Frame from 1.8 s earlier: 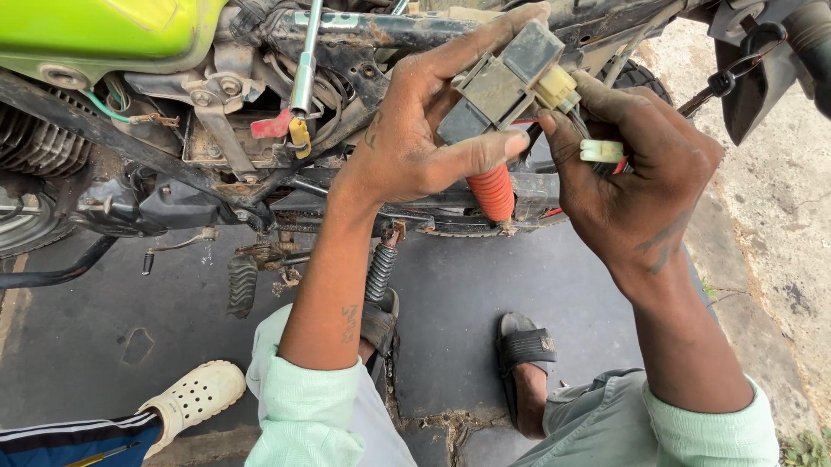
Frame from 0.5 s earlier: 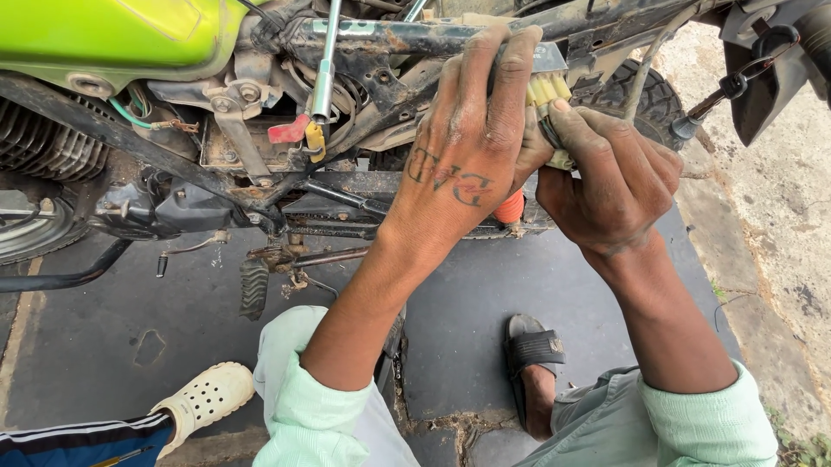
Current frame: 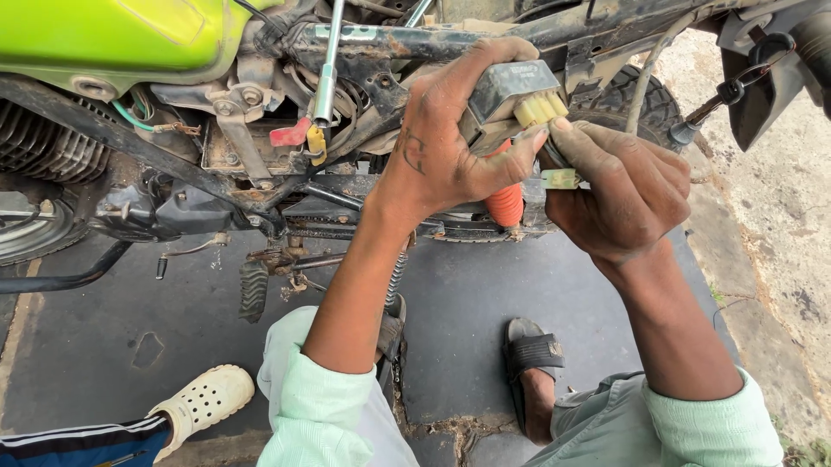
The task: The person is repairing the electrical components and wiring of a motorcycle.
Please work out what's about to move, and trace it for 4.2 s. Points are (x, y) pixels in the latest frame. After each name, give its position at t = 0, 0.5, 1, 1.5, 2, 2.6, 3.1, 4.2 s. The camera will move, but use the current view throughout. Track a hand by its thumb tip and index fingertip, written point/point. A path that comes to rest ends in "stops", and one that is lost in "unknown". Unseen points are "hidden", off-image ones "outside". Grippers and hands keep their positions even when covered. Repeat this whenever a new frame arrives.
grey CDI box with yellow sockets: (514, 93) (515, 97) (527, 98) (525, 94) (536, 94) (534, 94) (538, 92) (522, 76)
wire lead with two white plugs: (556, 162) (559, 164) (564, 169) (564, 160) (579, 161) (580, 159) (579, 160) (558, 157)
left hand: (537, 135)/(523, 42) (539, 146)/(526, 60) (559, 156)/(512, 66) (556, 150)/(512, 63) (557, 138)/(520, 64) (556, 138)/(517, 63) (557, 129)/(523, 56) (554, 64)/(550, 38)
right hand: (555, 135)/(563, 124) (561, 143)/(560, 125) (576, 132)/(566, 132) (562, 122)/(544, 139) (570, 118)/(566, 143) (572, 115)/(573, 150) (574, 113)/(575, 146) (568, 113)/(539, 156)

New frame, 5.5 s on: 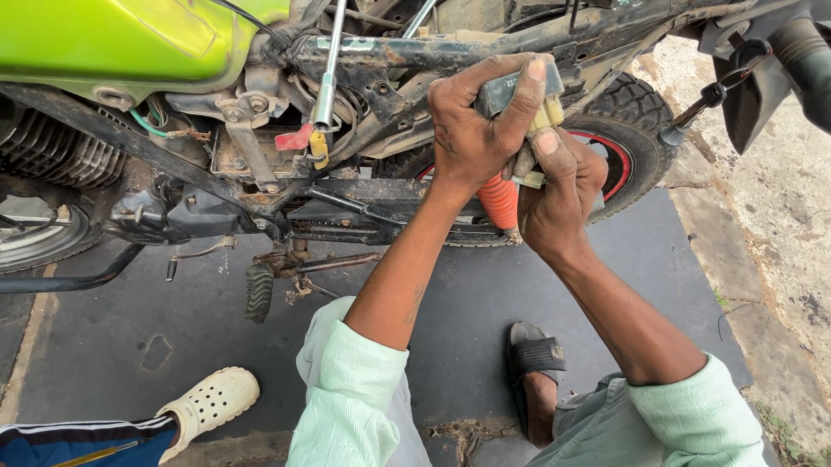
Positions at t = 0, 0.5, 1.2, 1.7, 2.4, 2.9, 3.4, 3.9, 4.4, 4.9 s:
grey CDI box with yellow sockets: (509, 91) (505, 90) (499, 82) (497, 197) (501, 172) (501, 62) (478, 98) (473, 97) (480, 99) (490, 96)
wire lead with two white plugs: (530, 171) (529, 171) (577, 152) (658, 175) (575, 171) (572, 113) (561, 127) (572, 120) (606, 132) (550, 122)
left hand: (537, 77)/(539, 58) (529, 74)/(532, 57) (502, 43)/(523, 62) (478, 159)/(525, 157) (490, 153)/(509, 128) (475, 35)/(507, 0) (458, 69)/(493, 38) (456, 68)/(491, 46) (464, 68)/(495, 46) (491, 80)/(506, 54)
right hand: (552, 138)/(521, 163) (546, 130)/(522, 163) (606, 156)/(545, 152) (674, 185)/(615, 172) (575, 185)/(552, 152) (576, 127)/(552, 83) (572, 136)/(570, 103) (552, 135)/(564, 105) (596, 151)/(579, 121) (540, 126)/(560, 98)

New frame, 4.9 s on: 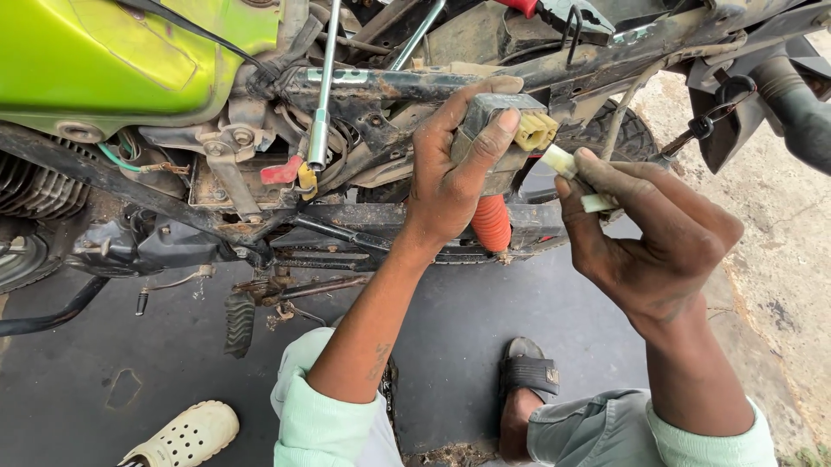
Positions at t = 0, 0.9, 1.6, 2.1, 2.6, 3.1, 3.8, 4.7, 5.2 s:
grey CDI box with yellow sockets: (501, 137) (504, 139) (518, 141) (529, 178) (557, 196) (518, 166) (528, 164) (515, 164) (507, 168)
wire lead with two white plugs: (571, 174) (564, 175) (593, 185) (719, 119) (701, 126) (677, 244) (571, 206) (546, 201) (571, 205)
left hand: (506, 124)/(517, 92) (529, 138)/(531, 97) (544, 148)/(540, 100) (512, 145)/(552, 126) (543, 176)/(580, 149) (513, 143)/(541, 114) (523, 154)/(550, 123) (529, 171)/(545, 134) (508, 160)/(531, 129)
right hand: (560, 176)/(583, 151) (551, 176)/(569, 150) (565, 177)/(590, 155) (721, 127)/(696, 127) (699, 136)/(687, 130) (654, 248)/(647, 221) (563, 237)/(583, 167) (550, 190)/(561, 168) (535, 225)/(582, 189)

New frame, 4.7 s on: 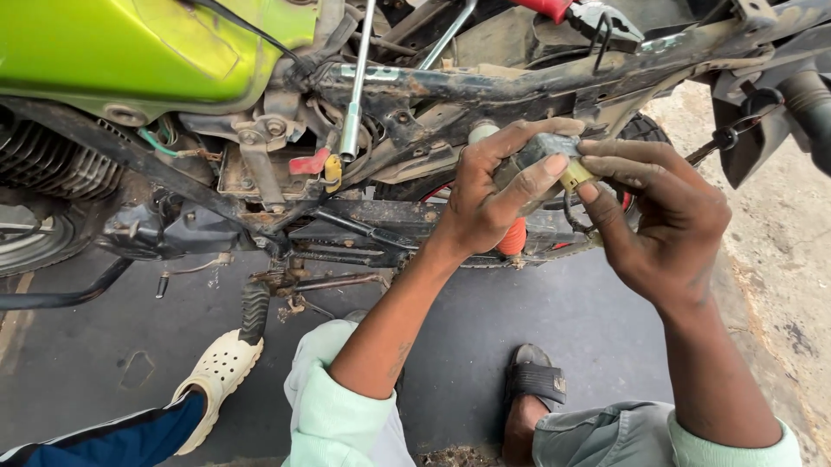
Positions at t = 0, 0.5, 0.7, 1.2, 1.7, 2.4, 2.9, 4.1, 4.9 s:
grey CDI box with yellow sockets: (543, 161) (535, 165) (560, 185) (638, 418) (599, 134) (625, 126) (594, 108) (610, 135) (552, 145)
wire lead with two white plugs: (576, 195) (604, 197) (617, 213) stops
left hand: (557, 168)/(573, 133) (537, 156)/(559, 128) (544, 168)/(584, 147) (696, 412)/(706, 360) (610, 151)/(600, 100) (592, 150)/(642, 118) (579, 165)/(558, 37) (589, 195)/(600, 85) (425, 96)/(470, 23)
right hand: (577, 187)/(590, 165) (561, 220)/(611, 186) (573, 250)/(626, 229) (686, 457)/(695, 425) (617, 152)/(666, 121) (603, 183)/(659, 91) (594, 164)/(657, 83) (644, 170)/(651, 84) (574, 195)/(620, 141)

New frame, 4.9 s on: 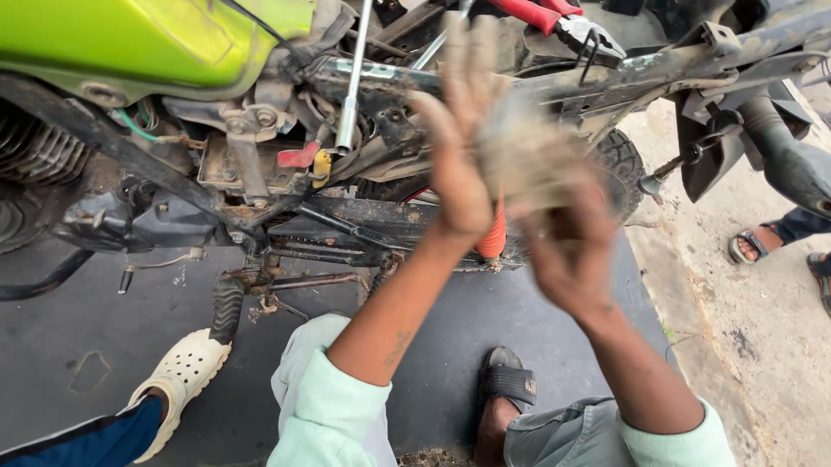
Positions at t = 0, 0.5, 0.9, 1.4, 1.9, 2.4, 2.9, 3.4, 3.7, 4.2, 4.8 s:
grey CDI box with yellow sockets: (530, 153) (514, 143) (536, 147) (578, 169) (522, 108) (518, 119) (520, 128) (528, 138) (526, 146) (535, 153) (528, 141)
wire lead with two white plugs: (594, 206) (594, 206) (594, 206) (594, 206) (594, 206) (578, 202) (638, 201) (629, 161) (609, 161) (606, 166) (583, 177)
left hand: (408, 100)/(454, 31) (415, 129)/(435, 36) (514, 158)/(499, 58) (558, 225)/(624, 146) (508, 121)/(502, 52) (498, 112)/(513, 55) (506, 119)/(521, 64) (540, 143)/(535, 85) (551, 152)/(544, 93) (563, 163)/(556, 110) (553, 173)/(537, 114)
right hand: (550, 202)/(594, 152) (525, 182)/(533, 138) (573, 158)/(553, 129) (661, 136)/(579, 163) (644, 190)/(651, 168) (552, 235)/(551, 198) (600, 227)/(588, 194) (589, 188)/(610, 169) (576, 186)/(597, 170) (568, 186)/(587, 178) (586, 181)/(583, 145)

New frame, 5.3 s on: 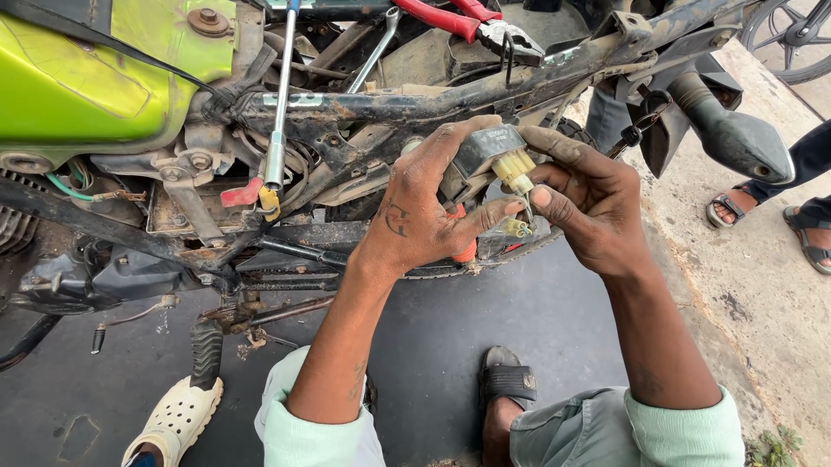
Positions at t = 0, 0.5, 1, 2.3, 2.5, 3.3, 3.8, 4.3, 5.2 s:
grey CDI box with yellow sockets: (488, 158) (485, 170) (483, 171) (485, 169) (482, 167) (485, 166) (487, 164) (487, 163) (461, 144)
left hand: (520, 216)/(495, 127) (517, 220)/(493, 136) (516, 221)/(489, 140) (518, 217)/(490, 144) (517, 214)/(490, 140) (520, 214)/(488, 138) (519, 211)/(489, 137) (518, 213)/(488, 139) (499, 185)/(454, 112)
right hand: (534, 194)/(532, 134) (532, 212)/(518, 148) (531, 207)/(517, 154) (530, 204)/(517, 154) (528, 202)/(517, 155) (528, 198)/(515, 153) (530, 196)/(516, 152) (528, 191)/(518, 149) (498, 202)/(510, 168)

